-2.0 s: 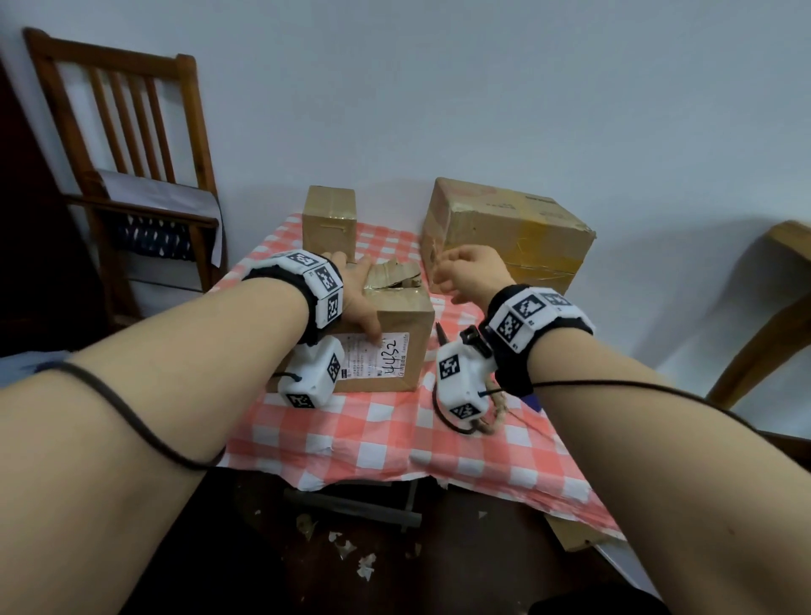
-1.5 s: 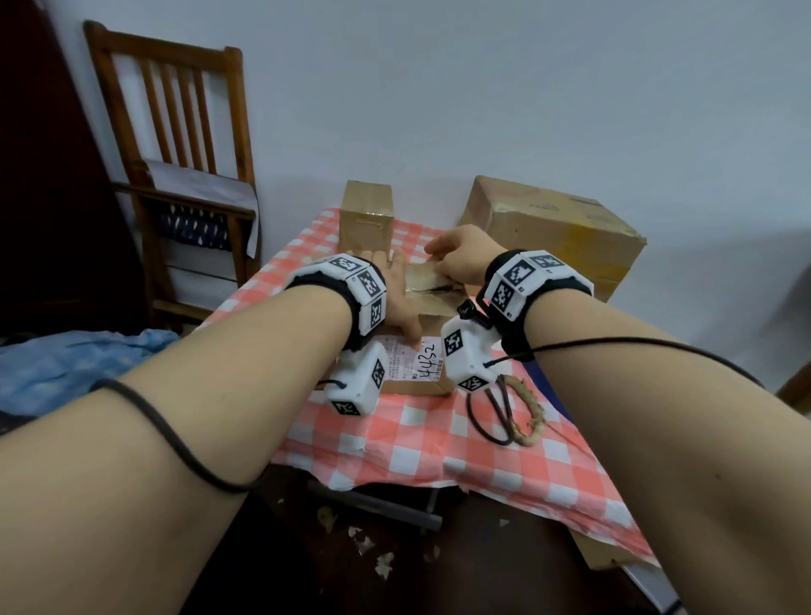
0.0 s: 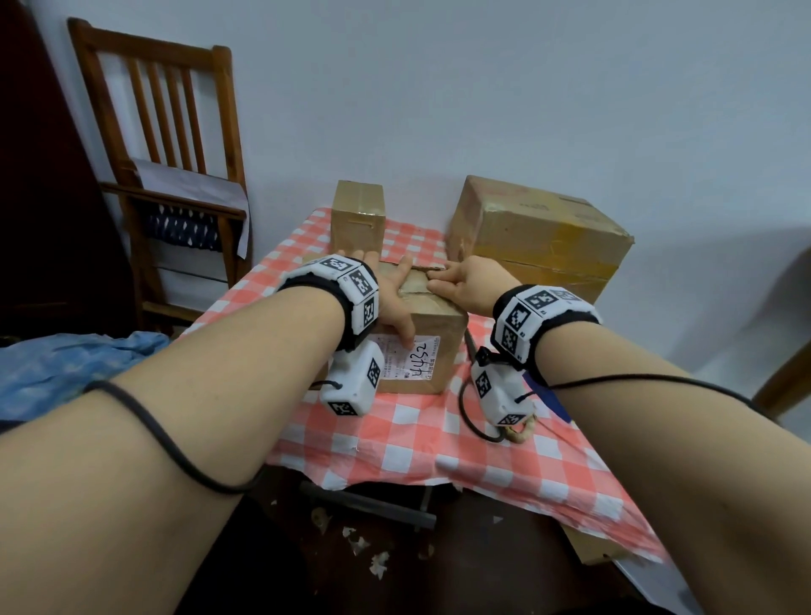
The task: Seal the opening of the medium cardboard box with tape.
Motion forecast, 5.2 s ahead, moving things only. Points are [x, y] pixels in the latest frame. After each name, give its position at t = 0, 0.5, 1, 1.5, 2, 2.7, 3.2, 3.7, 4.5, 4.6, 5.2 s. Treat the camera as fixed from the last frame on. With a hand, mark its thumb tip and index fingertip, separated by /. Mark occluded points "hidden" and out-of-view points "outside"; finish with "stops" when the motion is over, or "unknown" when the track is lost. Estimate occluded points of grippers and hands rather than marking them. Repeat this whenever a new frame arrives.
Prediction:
left hand: [412, 345]/[407, 255] [414, 345]/[391, 267] [415, 342]/[393, 267] [416, 344]/[393, 271] [416, 348]/[391, 276] [414, 350]/[389, 276] [415, 349]/[390, 273] [412, 346]/[390, 275] [412, 345]/[406, 265] [411, 346]/[405, 268] [412, 348]/[398, 283]
right hand: [429, 283]/[428, 277] [414, 281]/[417, 252] [412, 338]/[425, 254] [423, 288]/[412, 249] [413, 280]/[413, 278] [436, 268]/[425, 269] [429, 280]/[429, 277] [434, 284]/[418, 270] [429, 285]/[427, 284] [429, 274]/[438, 276] [435, 272]/[435, 277]

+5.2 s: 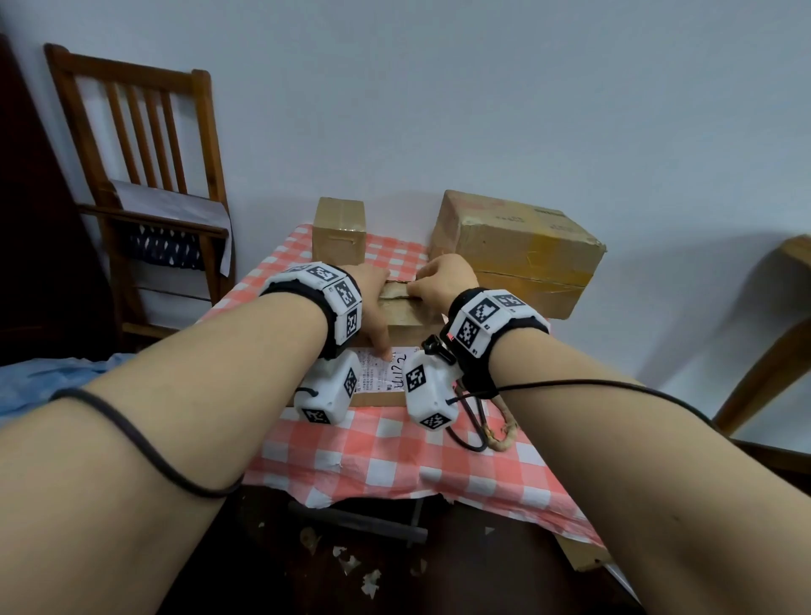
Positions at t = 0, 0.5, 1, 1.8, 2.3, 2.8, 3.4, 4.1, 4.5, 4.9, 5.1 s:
left hand: [392, 361]/[378, 297] [393, 363]/[380, 289] [389, 360]/[378, 293] [393, 359]/[398, 273] [410, 300]/[381, 278] [396, 294]/[377, 303] [402, 298]/[411, 279] [400, 298]/[395, 279] [437, 328]/[406, 278] [430, 351]/[402, 273] [430, 350]/[403, 279]
right hand: [413, 285]/[414, 290] [416, 271]/[415, 262] [418, 278]/[426, 263] [416, 285]/[421, 281] [413, 265]/[416, 277] [422, 295]/[423, 304] [429, 297]/[431, 297] [420, 292]/[434, 294] [424, 291]/[435, 296] [425, 289]/[435, 297] [439, 296]/[445, 308]

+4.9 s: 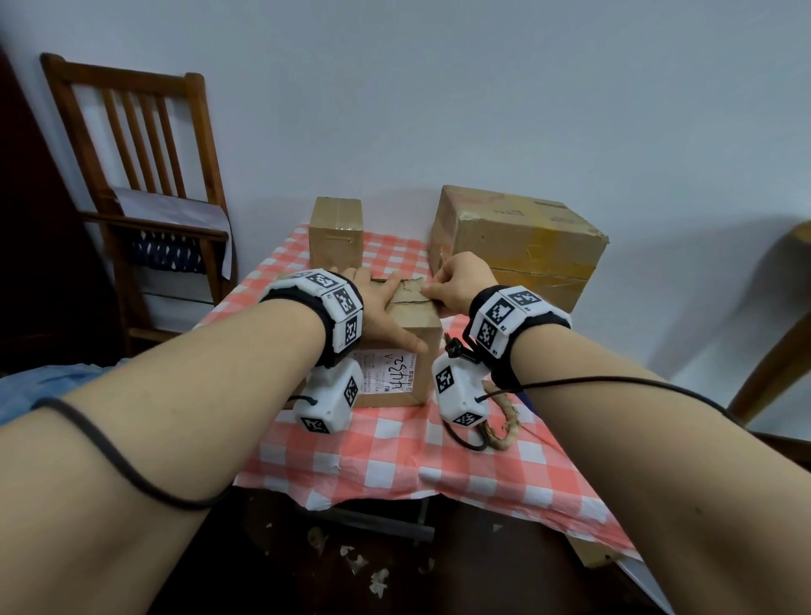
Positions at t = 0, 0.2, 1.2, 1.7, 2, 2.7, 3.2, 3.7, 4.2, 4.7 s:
blue tape dispenser: [527, 403] [527, 403] [555, 384] [560, 351] [593, 349] [604, 353] [626, 360] [642, 368] [635, 390] [575, 358]
strip of clear tape: hidden hidden hidden hidden hidden hidden hidden [524, 284] [515, 294] [578, 256]
left hand: [426, 350]/[397, 272] [426, 349]/[399, 277] [513, 368]/[509, 326] [499, 347]/[498, 351] [494, 310]/[496, 326] [533, 309]/[530, 321] [512, 313]/[512, 313] [506, 270]/[496, 273] [482, 247]/[477, 246] [578, 189]/[566, 190]
right hand: [421, 286]/[432, 295] [436, 294]/[442, 306] [538, 379]/[564, 390] [545, 354]/[558, 366] [586, 302]/[589, 340] [590, 294]/[588, 337] [593, 292]/[625, 344] [610, 306]/[644, 357] [612, 336]/[640, 385] [570, 320]/[595, 354]

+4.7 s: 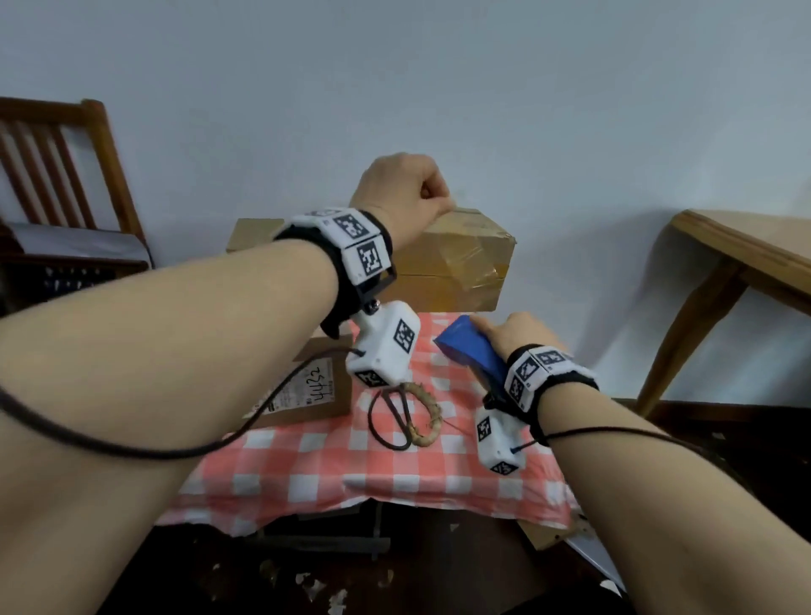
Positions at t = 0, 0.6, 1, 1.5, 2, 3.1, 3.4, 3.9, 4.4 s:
medium cardboard box with white label: [302, 380] [302, 380] [302, 380] [302, 380] [302, 380] [302, 380] [302, 380] [302, 380] [289, 363]
blue tape dispenser: [471, 350] [422, 355] stops
strip of clear tape: [461, 257] [411, 270] [379, 263] [302, 270] [301, 286] [305, 301] [305, 302] [313, 303] [322, 306]
left hand: [452, 197]/[444, 199] [401, 221]/[400, 231] [341, 232]/[333, 237] [257, 265]/[251, 274] [240, 277]/[231, 281] [249, 287]/[235, 286] [254, 289]/[239, 295] [290, 281]/[296, 270] [324, 351]/[300, 280]
right hand: [475, 316]/[499, 345] [453, 260]/[430, 252] [408, 293]/[414, 297] [353, 272]/[354, 279] [345, 269]/[350, 280] [344, 286]/[355, 305] [342, 290]/[352, 309] [344, 291]/[351, 306] [343, 297]/[342, 319]

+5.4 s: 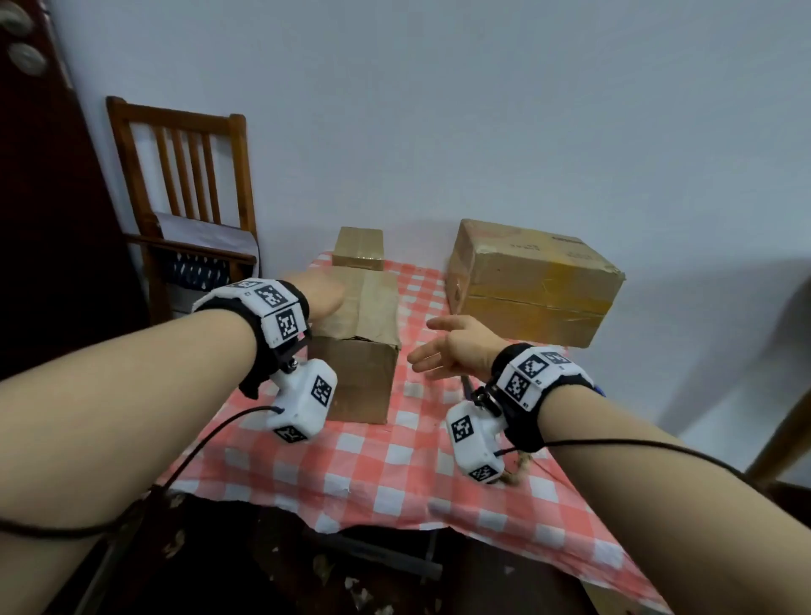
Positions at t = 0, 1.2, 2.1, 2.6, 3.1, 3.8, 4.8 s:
medium cardboard box with white label: [356, 340] [364, 341] [356, 344] [358, 345] [346, 349] [349, 347] [338, 346]
left hand: [327, 283]/[330, 282] [375, 330]/[348, 303] [355, 353]/[342, 299] [355, 355]/[343, 300] [326, 339]/[325, 335] [352, 351]/[326, 307] [341, 333]/[308, 294]
right hand: [440, 359]/[432, 325] [382, 322]/[380, 310] [377, 332]/[381, 314] [388, 323]/[384, 312] [345, 355]/[340, 331] [371, 341]/[366, 321] [388, 316]/[395, 295]

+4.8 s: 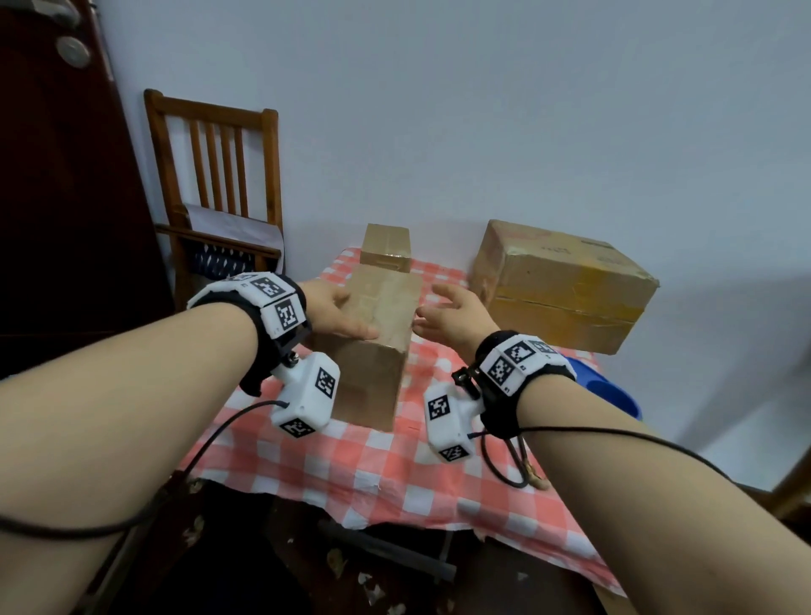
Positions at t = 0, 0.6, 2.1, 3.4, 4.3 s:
medium cardboard box with white label: [371, 342] [372, 348] [376, 348] [388, 312] [388, 312]
blue tape dispenser: [602, 388] [602, 388] [602, 388] [578, 396] [621, 396]
left hand: [376, 329]/[342, 289] [393, 350]/[372, 307] [384, 370]/[352, 336] [497, 347]/[498, 332] [513, 337]/[519, 351]
right hand: [421, 314]/[427, 293] [401, 367]/[403, 342] [408, 333]/[415, 372] [567, 361]/[568, 379] [614, 355]/[626, 389]

